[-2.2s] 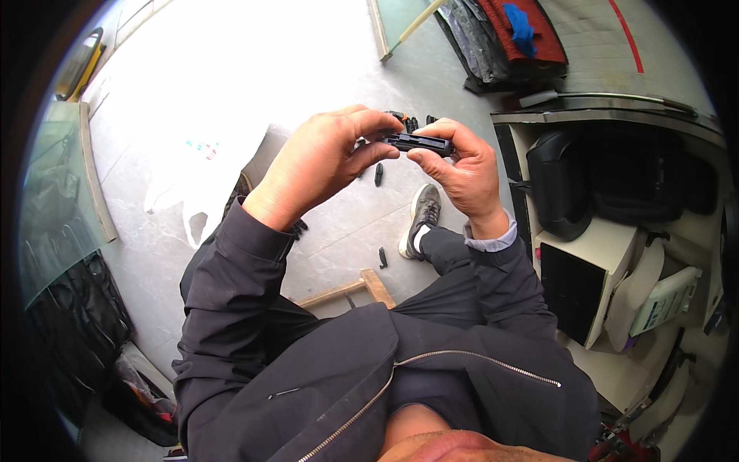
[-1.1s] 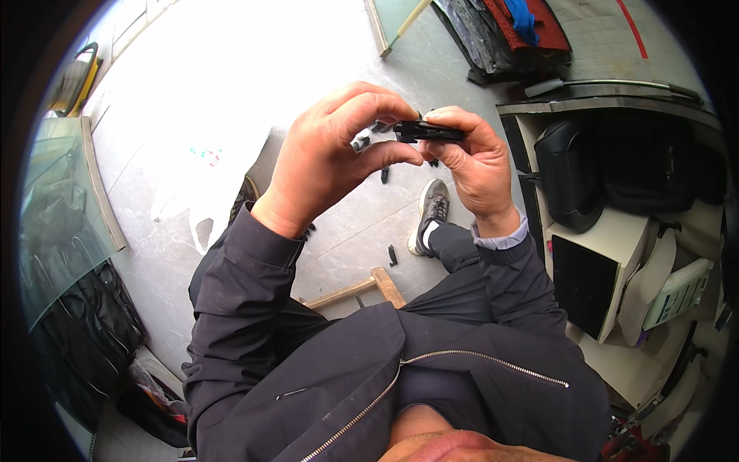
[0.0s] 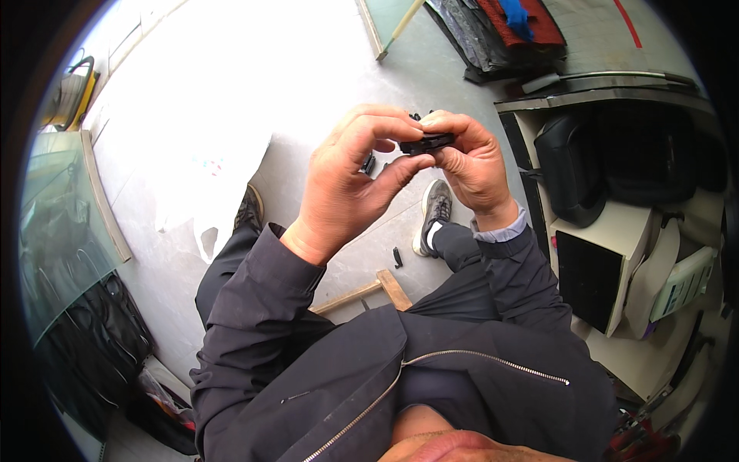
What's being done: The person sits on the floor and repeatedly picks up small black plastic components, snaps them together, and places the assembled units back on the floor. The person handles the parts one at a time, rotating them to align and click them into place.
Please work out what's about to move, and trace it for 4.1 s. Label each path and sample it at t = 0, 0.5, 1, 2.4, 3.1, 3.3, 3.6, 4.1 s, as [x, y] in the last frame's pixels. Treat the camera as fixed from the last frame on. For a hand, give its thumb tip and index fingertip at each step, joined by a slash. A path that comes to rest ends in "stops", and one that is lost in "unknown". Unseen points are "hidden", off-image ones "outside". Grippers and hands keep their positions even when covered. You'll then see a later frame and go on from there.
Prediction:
black plastic clip: [426, 143] [445, 143] stops
left hand: [422, 164]/[415, 131] [420, 161]/[413, 127] [419, 162]/[414, 129] [423, 166]/[415, 133] [423, 165]/[415, 132] [423, 167]/[415, 133] [425, 169]/[416, 129] [421, 171]/[400, 129]
right hand: [433, 154]/[426, 129] [442, 167]/[444, 134] stops

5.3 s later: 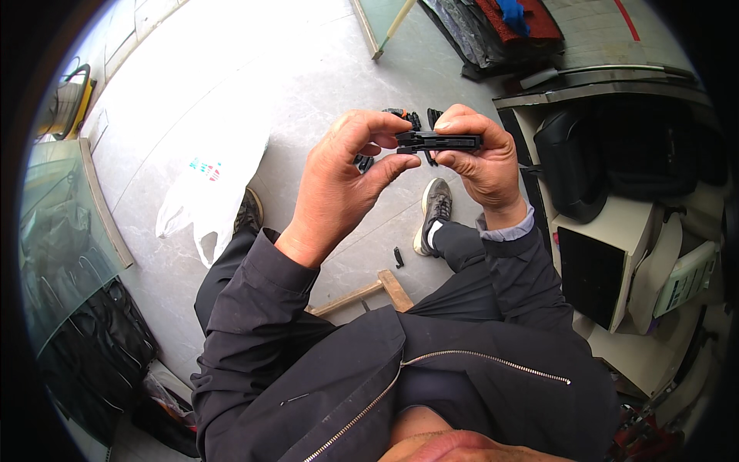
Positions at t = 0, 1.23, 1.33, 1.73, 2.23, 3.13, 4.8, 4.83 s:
black plastic clip: [439, 142] [438, 144] [438, 144] [438, 143] [438, 142] [436, 145] [435, 127] [434, 127]
left hand: [415, 165]/[405, 129] [413, 162]/[404, 132] [413, 162]/[404, 133] [413, 162]/[404, 133] [414, 164]/[406, 129] [413, 166]/[409, 133] [406, 145]/[409, 131] [407, 148]/[409, 133]
right hand: [436, 165]/[438, 134] [437, 166]/[438, 135] [437, 166]/[438, 135] [438, 166]/[437, 135] [437, 166]/[436, 133] [435, 166]/[435, 135] [462, 125]/[429, 106] [460, 126]/[429, 110]

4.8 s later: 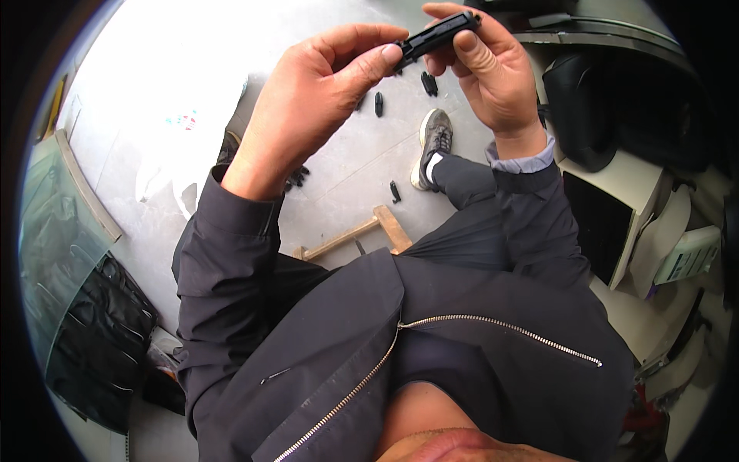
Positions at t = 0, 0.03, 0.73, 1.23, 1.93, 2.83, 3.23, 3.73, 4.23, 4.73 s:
black plastic clip: [436, 36] [436, 37] [411, 39] [413, 48] [369, 92] [372, 88] [368, 93] [371, 96] [369, 89] [368, 89]
left hand: [399, 55]/[403, 42] [401, 58]/[403, 45] [382, 44]/[376, 38] [370, 71]/[357, 50] [322, 135]/[304, 117] [326, 142]/[321, 115] stops
right hand: [473, 34]/[428, 15] [469, 34]/[428, 18] [423, 26]/[414, 29] [392, 44]/[393, 45] [357, 105]/[370, 106] [362, 102]/[369, 104] [368, 108]/[367, 109] [372, 108]/[373, 110] [356, 103]/[368, 105] [354, 106]/[371, 103]

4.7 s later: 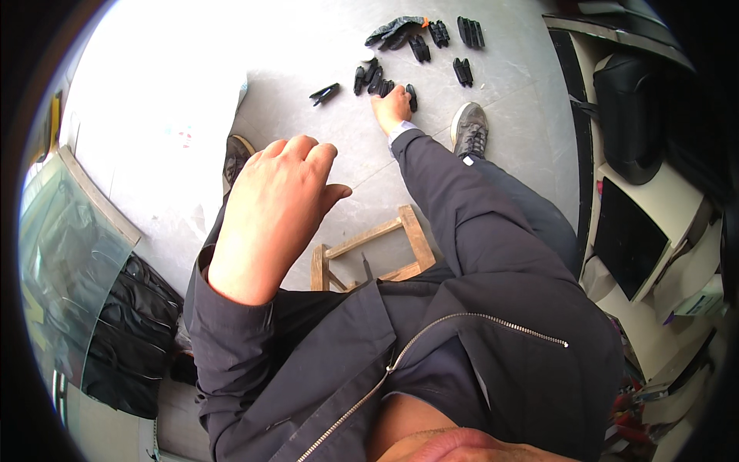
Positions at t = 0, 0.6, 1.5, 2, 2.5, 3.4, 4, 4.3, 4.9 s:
black plastic clip: [387, 89] [390, 82] [490, 64] [484, 70] [484, 70] hidden hidden hidden hidden
black plastic clip: [381, 89] [381, 81] [483, 64] [478, 72] [478, 72] hidden hidden hidden hidden
black hinged plastic clip: [324, 94] [324, 94] [324, 94] [323, 93] [320, 97] [332, 256] [493, 286] [496, 284] [439, 358]
left hand: [330, 192]/[322, 157] [338, 188]/[331, 152] [338, 186]/[332, 152] [366, 204]/[345, 193] [349, 207]/[325, 195] [362, 155]/[358, 110] [449, 171]/[432, 111] [460, 179]/[440, 107] [430, 164]/[428, 107]
right hand: [376, 95]/[395, 91] [377, 89]/[394, 84] [483, 71]/[496, 67] [338, 98]/[333, 93] [328, 96]/[325, 91] [442, 130]/[396, 102] [575, 114]/[486, 66] [592, 106]/[493, 53] [585, 155]/[503, 57]

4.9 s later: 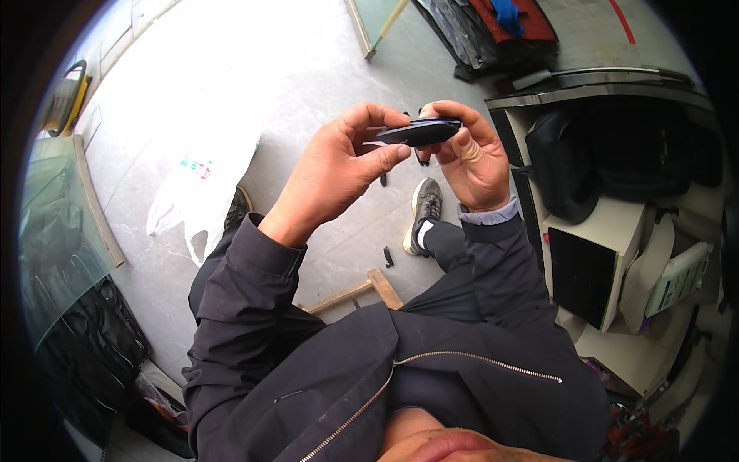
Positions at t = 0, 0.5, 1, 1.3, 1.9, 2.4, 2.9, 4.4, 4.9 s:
black hinged plastic clip: [419, 132] [427, 131] [430, 130] [464, 143] [447, 147] [412, 127] [411, 136] [426, 126] [424, 135]
left hand: [406, 155]/[404, 133] [390, 136]/[384, 115] [396, 138]/[387, 121] [419, 169]/[420, 156] [444, 203]/[432, 111] [425, 161]/[384, 98] [400, 144]/[385, 115] [404, 144]/[395, 132] [410, 150]/[398, 136]
right hand: [469, 132]/[434, 106] [448, 154]/[447, 134] [458, 148]/[453, 128] [488, 136]/[475, 115] [452, 120]/[429, 128] [416, 143]/[414, 112] [409, 161]/[411, 120] [459, 154]/[442, 116] [428, 161]/[442, 121]

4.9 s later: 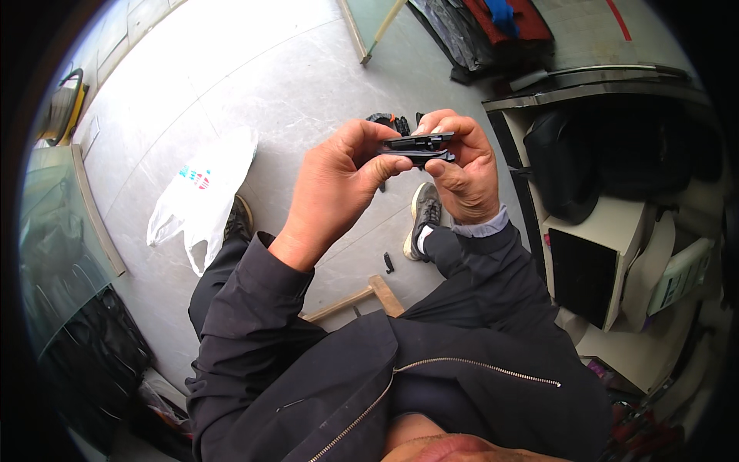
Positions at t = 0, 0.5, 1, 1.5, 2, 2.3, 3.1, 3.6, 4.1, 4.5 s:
black hinged plastic clip: [417, 148] [423, 153] [427, 159] [428, 161] [432, 153] [431, 150] [433, 152] [431, 148] [424, 152] [420, 151]
left hand: [405, 160]/[393, 146] [401, 159]/[391, 136] [409, 169]/[396, 144] [408, 170]/[396, 148] [411, 167]/[392, 141] [412, 168]/[391, 146] [420, 168]/[394, 156] [419, 166]/[399, 165] [404, 161]/[413, 176] [400, 155]/[407, 157]
right hand: [423, 171]/[437, 130] [424, 181]/[441, 131] [424, 193]/[445, 139] [424, 197]/[445, 143] [435, 185]/[447, 130] [442, 179]/[448, 125] [442, 175]/[446, 124] [447, 171]/[444, 130] [423, 173]/[434, 144] [419, 176]/[431, 142]

